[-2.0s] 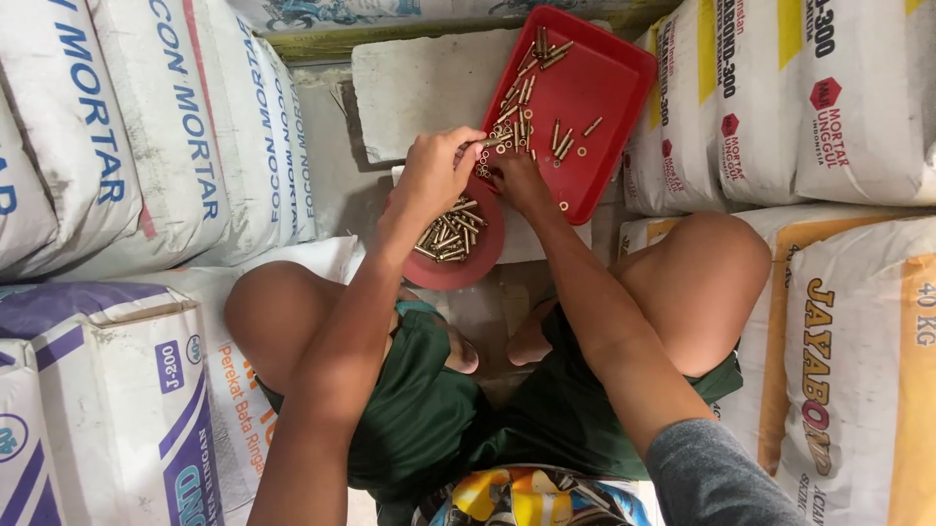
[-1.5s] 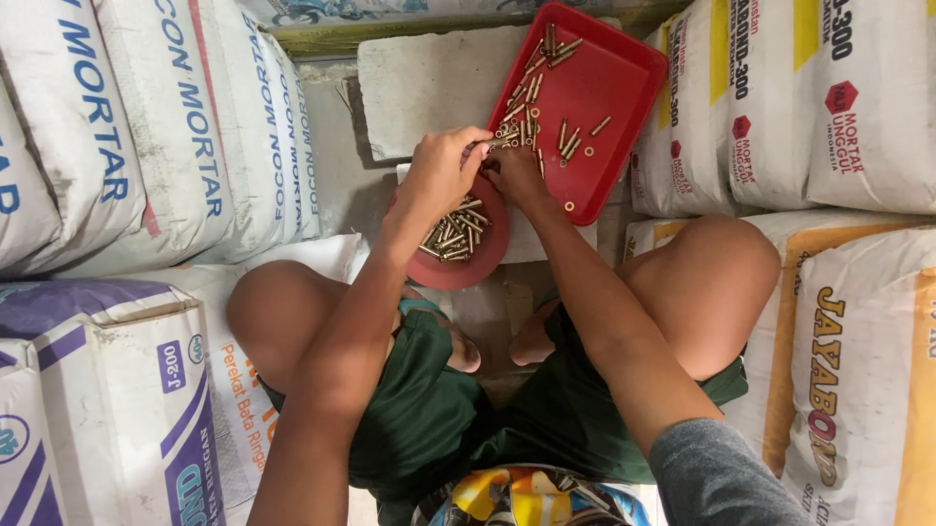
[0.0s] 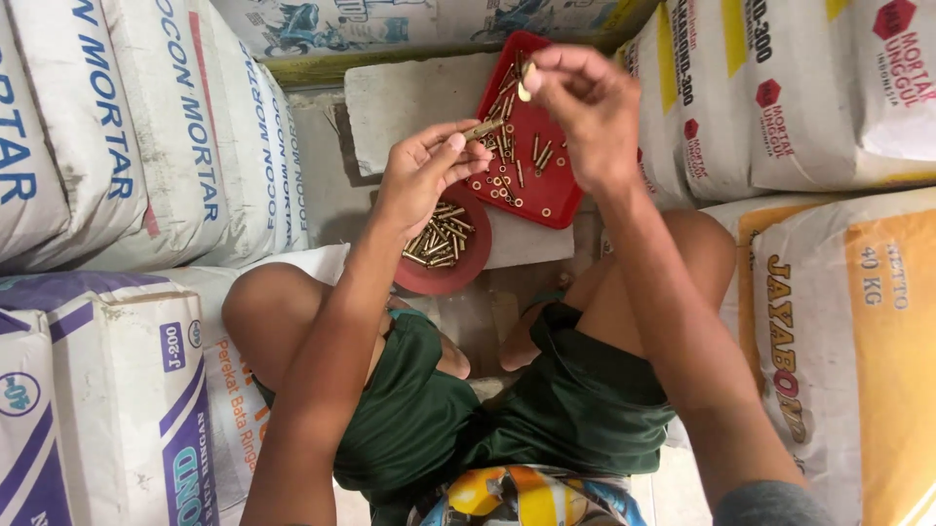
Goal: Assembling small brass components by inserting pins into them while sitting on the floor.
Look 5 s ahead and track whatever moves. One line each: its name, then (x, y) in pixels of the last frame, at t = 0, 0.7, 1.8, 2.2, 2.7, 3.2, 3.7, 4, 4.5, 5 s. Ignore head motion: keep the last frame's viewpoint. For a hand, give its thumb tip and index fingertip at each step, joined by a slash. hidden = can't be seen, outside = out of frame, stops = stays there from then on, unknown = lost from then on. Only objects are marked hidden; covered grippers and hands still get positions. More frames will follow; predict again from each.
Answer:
brass sleeve anchor bolt: (480, 130) (487, 141) (486, 137) (483, 140) (484, 141) (485, 143) (484, 144) stops
small brass washer: (524, 91) (512, 132) (502, 127) (498, 129) (497, 134) (499, 138) (496, 141) (499, 142) stops
small brass nut: hidden (517, 113) (515, 110) (507, 124) (507, 123) (517, 122) (503, 138) (507, 136) (509, 139) (511, 145)
right hand: (527, 86)/(536, 63) (513, 123)/(525, 104) (516, 124)/(522, 107) (506, 136)/(513, 117) (508, 134)/(512, 115) (517, 132)/(526, 116) (508, 145)/(506, 128) (509, 141)/(512, 125) (517, 145)/(511, 125) (522, 141)/(522, 149)

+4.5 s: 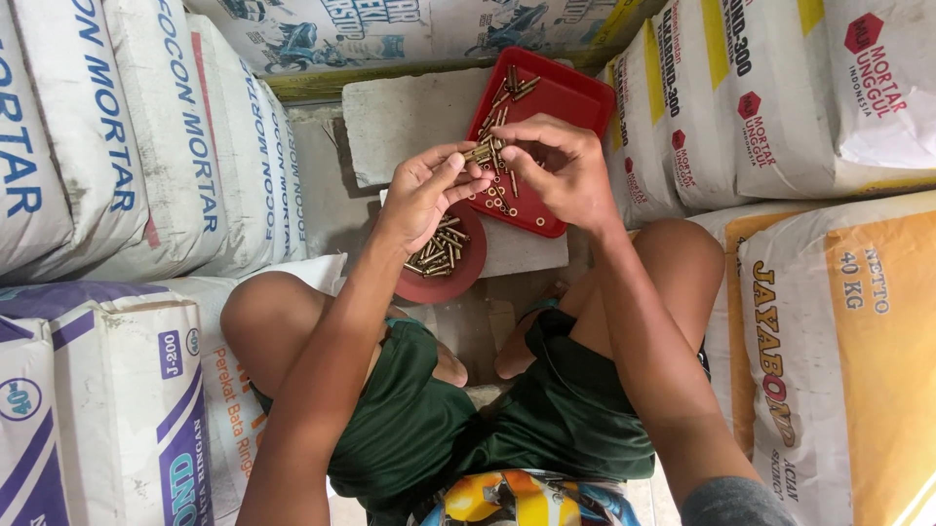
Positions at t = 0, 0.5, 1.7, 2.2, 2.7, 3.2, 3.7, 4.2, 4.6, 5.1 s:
left hand: (458, 157)/(474, 145) (461, 162)/(474, 146) (452, 151)/(457, 132) (451, 150)/(451, 126) (455, 151)/(458, 134) (453, 150)/(455, 135) (446, 148)/(449, 133) stops
right hand: (506, 150)/(499, 131) (511, 146)/(511, 154) (497, 135)/(494, 121) (494, 140)/(490, 131) (521, 128)/(500, 153) (505, 148)/(496, 134) (495, 151)/(494, 152) (508, 131)/(500, 138) (496, 141)/(493, 159) (487, 153)/(489, 163)

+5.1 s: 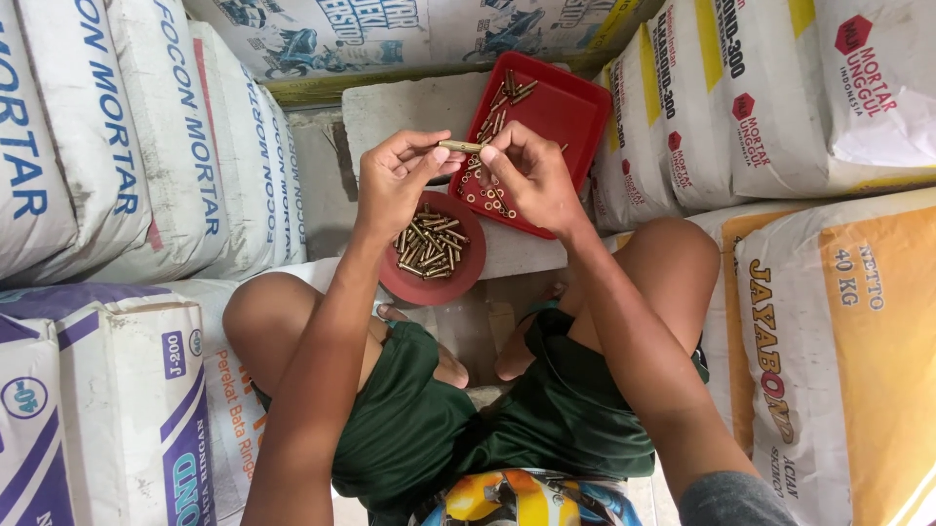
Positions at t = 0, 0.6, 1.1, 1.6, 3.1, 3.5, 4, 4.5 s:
brass sleeve anchor bolt: (461, 146) (463, 147) (462, 152) (462, 158) (467, 156) (451, 164) hidden hidden
left hand: (443, 151)/(446, 135) (447, 157)/(450, 140) (437, 140)/(453, 167) (447, 145)/(452, 179) (454, 163)/(454, 165) (447, 170)/(443, 168) (414, 223)/(402, 215) (452, 202)/(449, 196)
right hand: (485, 154)/(487, 164) (492, 148)/(484, 151) (480, 170)/(481, 151) (478, 166)/(479, 154) (483, 159)/(475, 143) (471, 159)/(465, 151) (464, 206)/(462, 179) (515, 146)/(526, 133)

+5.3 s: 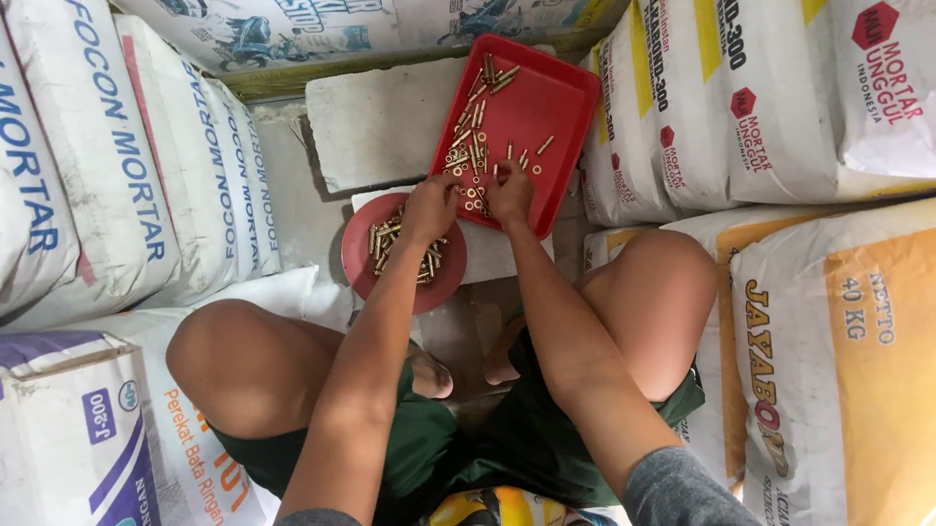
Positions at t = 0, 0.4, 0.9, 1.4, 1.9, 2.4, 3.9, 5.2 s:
brass sleeve anchor bolt: (496, 172) (456, 122) (446, 177) (435, 170) (429, 176) (443, 225) (442, 215) (437, 236)
left hand: (454, 191)/(459, 186) (427, 182)/(430, 152) (435, 220)/(432, 198) (411, 186)/(426, 190) (424, 192)/(419, 186) (431, 236)/(428, 236) (432, 226)/(429, 227) (441, 248)/(437, 231)
right hand: (495, 181)/(498, 165) (463, 129)/(470, 94) (451, 186)/(456, 150) (433, 192)/(441, 165) (479, 136)/(481, 124) (480, 212)/(481, 197) (468, 210)/(460, 198) (452, 205)/(461, 188)

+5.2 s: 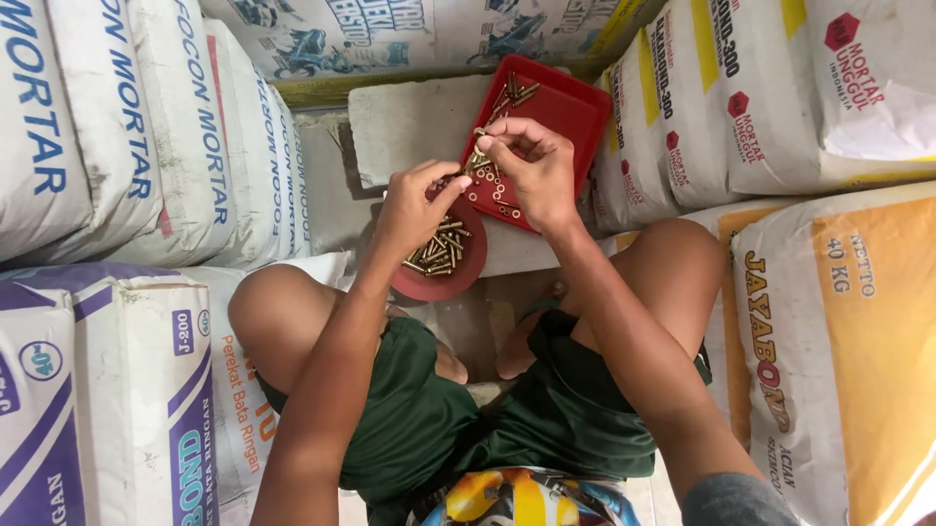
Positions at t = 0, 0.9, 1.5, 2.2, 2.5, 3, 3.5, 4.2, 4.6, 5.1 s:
small brass washer: (481, 148) (475, 156) (476, 161) (473, 167) (476, 162) (472, 167) stops
small brass nut: (480, 131) (474, 142) (478, 137) (475, 150) (491, 137) (477, 162) stops
right hand: (479, 145)/(488, 131) (477, 150)/(483, 135) (485, 148)/(490, 142) (478, 157)/(485, 150) (492, 146)/(501, 143) (484, 166)/(483, 157) (480, 166)/(485, 156) (487, 164)/(485, 146) (498, 164)/(490, 147) (488, 165)/(496, 166)

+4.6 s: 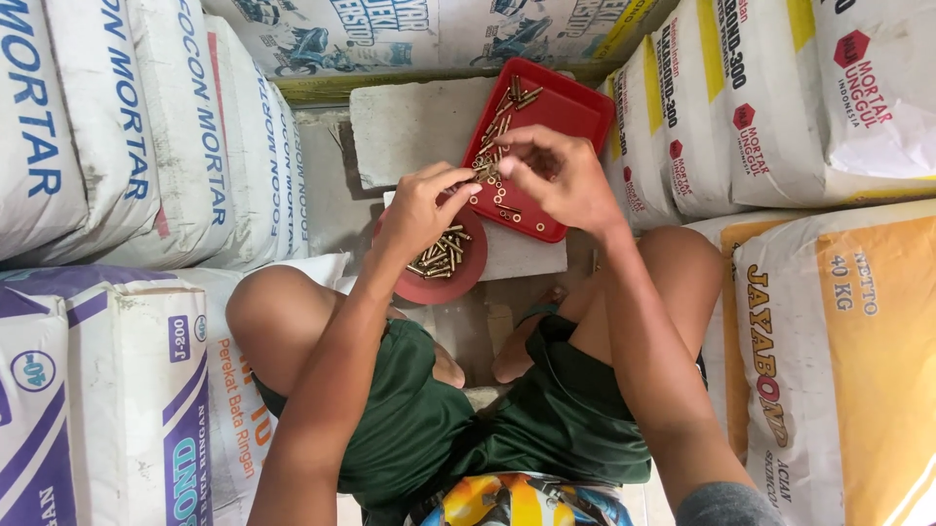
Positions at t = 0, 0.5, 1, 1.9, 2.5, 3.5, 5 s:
left hand: (474, 190)/(477, 178) (470, 185)/(474, 175) (470, 188)/(476, 179) (467, 182)/(471, 174) (465, 181)/(468, 172) (455, 162)/(472, 185) (460, 184)/(469, 170)
right hand: (507, 168)/(500, 150) (496, 169)/(505, 169) (497, 176)/(499, 162) (510, 155)/(513, 177) (518, 150)/(510, 175) (493, 186)/(483, 165) (498, 191)/(492, 184)

